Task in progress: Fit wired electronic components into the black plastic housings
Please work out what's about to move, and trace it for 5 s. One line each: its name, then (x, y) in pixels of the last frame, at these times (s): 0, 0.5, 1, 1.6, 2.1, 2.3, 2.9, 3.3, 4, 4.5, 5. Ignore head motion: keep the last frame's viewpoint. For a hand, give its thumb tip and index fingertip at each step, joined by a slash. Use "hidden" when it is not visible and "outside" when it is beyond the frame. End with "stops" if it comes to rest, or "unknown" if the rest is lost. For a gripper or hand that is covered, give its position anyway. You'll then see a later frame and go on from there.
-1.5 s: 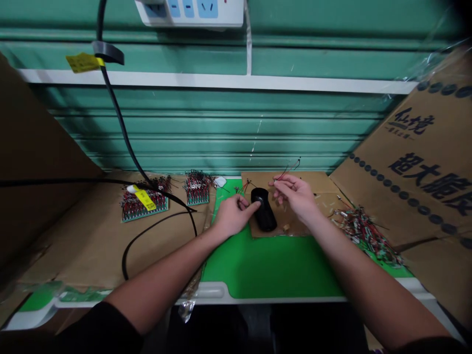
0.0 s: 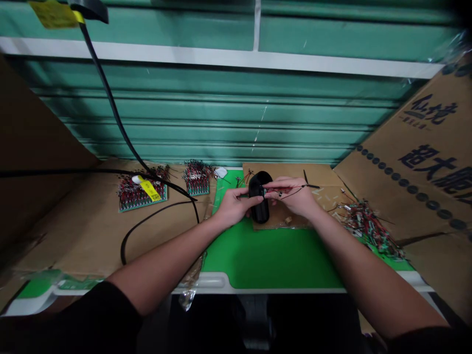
black plastic housing: (259, 198) (260, 199) (260, 197) (258, 197) (259, 199) (259, 198) (259, 199) (259, 200) (249, 194) (251, 196) (262, 213)
small component with red and black wires: (282, 192) (283, 196) (278, 195) (269, 196) (270, 197) (269, 196) (268, 197) (267, 199) (256, 198) (265, 195) (269, 189)
left hand: (266, 199)/(264, 197) (268, 199)/(265, 196) (266, 198)/(263, 195) (267, 200)/(263, 194) (266, 201)/(264, 193) (267, 200)/(264, 194) (265, 201)/(264, 195) (266, 201)/(263, 196) (253, 181)/(249, 190) (258, 192)/(252, 192) (268, 212)/(267, 195)
right hand: (265, 196)/(263, 188) (267, 199)/(263, 189) (267, 196)/(261, 189) (265, 191)/(267, 187) (264, 192)/(266, 191) (264, 192)/(266, 190) (263, 193)/(266, 192) (261, 194)/(265, 192) (264, 208)/(261, 186) (267, 196)/(264, 198) (263, 196)/(268, 196)

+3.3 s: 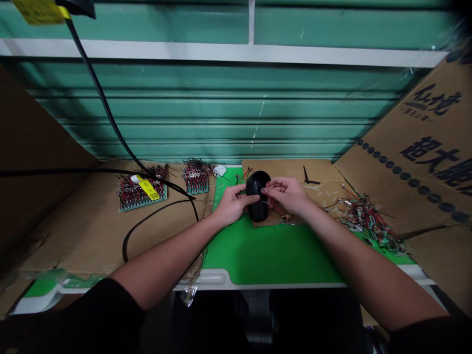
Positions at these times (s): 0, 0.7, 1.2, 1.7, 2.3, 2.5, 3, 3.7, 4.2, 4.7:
black plastic housing: (257, 197) (248, 191) (250, 193) (261, 210) (262, 211) (262, 211) (260, 213) (259, 212) (257, 210) (255, 208)
small component with red and black wires: (266, 196) (255, 195) (263, 192) (267, 186) (266, 186) (266, 186) hidden hidden hidden hidden
left hand: (264, 198)/(262, 193) (251, 178)/(248, 187) (257, 189)/(251, 189) (267, 209)/(266, 192) (271, 203)/(265, 192) (267, 201)/(263, 196) (261, 201)/(263, 195) (259, 202)/(264, 190) (258, 201)/(262, 190) (255, 198)/(255, 189)
right hand: (260, 191)/(264, 189) (262, 205)/(259, 183) (266, 193)/(263, 194) (261, 193)/(266, 193) (259, 190)/(265, 195) (257, 192)/(262, 197) (268, 187)/(266, 185) (265, 202)/(259, 200) (268, 192)/(261, 191) (260, 195)/(256, 194)

